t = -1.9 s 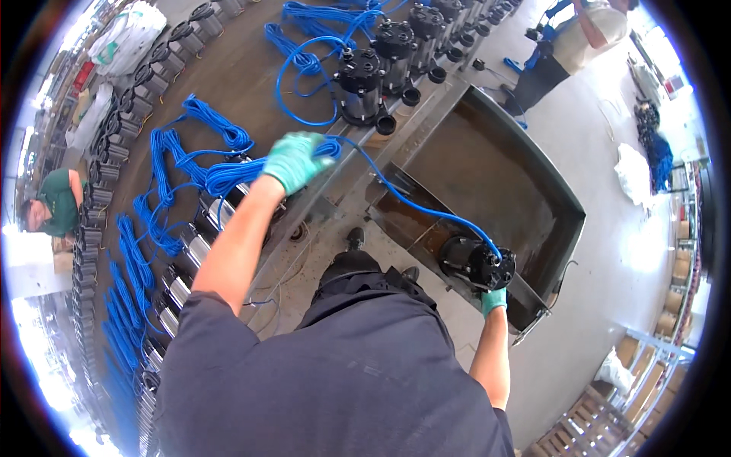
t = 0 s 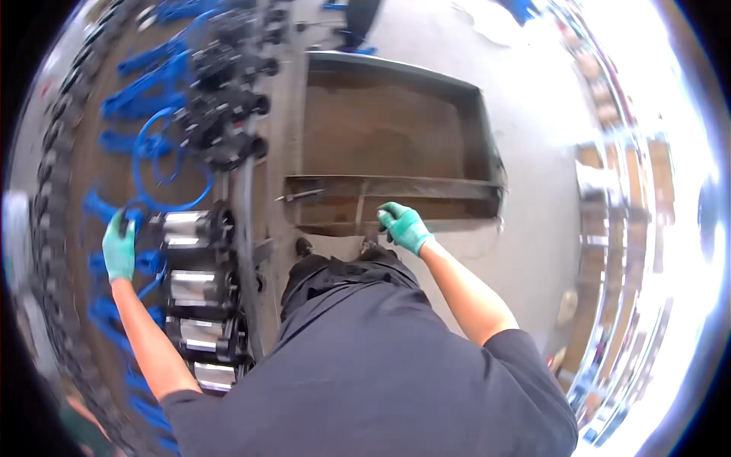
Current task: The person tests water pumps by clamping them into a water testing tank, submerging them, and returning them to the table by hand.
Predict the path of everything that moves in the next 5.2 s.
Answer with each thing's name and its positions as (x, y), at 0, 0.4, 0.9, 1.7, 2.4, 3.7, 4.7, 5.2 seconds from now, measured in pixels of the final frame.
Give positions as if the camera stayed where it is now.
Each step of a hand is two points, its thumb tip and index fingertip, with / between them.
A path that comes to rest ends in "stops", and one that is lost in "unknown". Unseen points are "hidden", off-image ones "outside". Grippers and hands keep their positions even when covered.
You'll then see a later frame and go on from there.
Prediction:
rectangular metal water testing tank: (391, 143) (406, 154) (401, 150) (393, 132) (387, 99) (388, 91) (389, 84) (392, 83)
black and steel water pump with blue cable: (186, 227) (186, 227) (186, 227) (186, 227) (186, 227) (186, 227) (289, 131) (395, 110)
left hand: (132, 218)/(125, 203) (255, 177)/(247, 173) (357, 153)/(343, 158) (351, 120)/(336, 134) (356, 73)/(342, 84) (361, 54)/(352, 59) (294, 87)/(292, 95) (344, 71)/(355, 84)
right hand: (380, 213)/(379, 213) (486, 218)/(486, 216) (473, 175)/(474, 180) (466, 148)/(466, 159) (467, 97)/(467, 109) (464, 92)/(464, 100) (448, 89)/(439, 93) (447, 118)/(435, 105)

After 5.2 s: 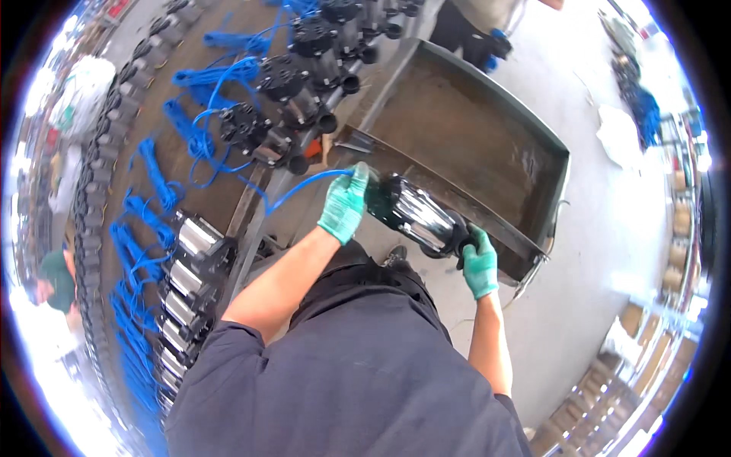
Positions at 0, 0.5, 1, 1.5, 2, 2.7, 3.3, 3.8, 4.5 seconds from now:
black and steel water pump with blue cable: (418, 215) (427, 203) (427, 202) (425, 199) stops
left hand: (365, 165)/(377, 180) (374, 184)/(365, 198) (365, 192)/(361, 192) (391, 194)/(374, 163) stops
right hand: (469, 248)/(468, 225) (469, 212)/(477, 211) (480, 234)/(492, 229) (518, 273)/(521, 274) (472, 235)/(472, 231) (470, 231)/(468, 228) (478, 230)/(466, 231) (485, 225)/(472, 226) (479, 227)/(465, 228)

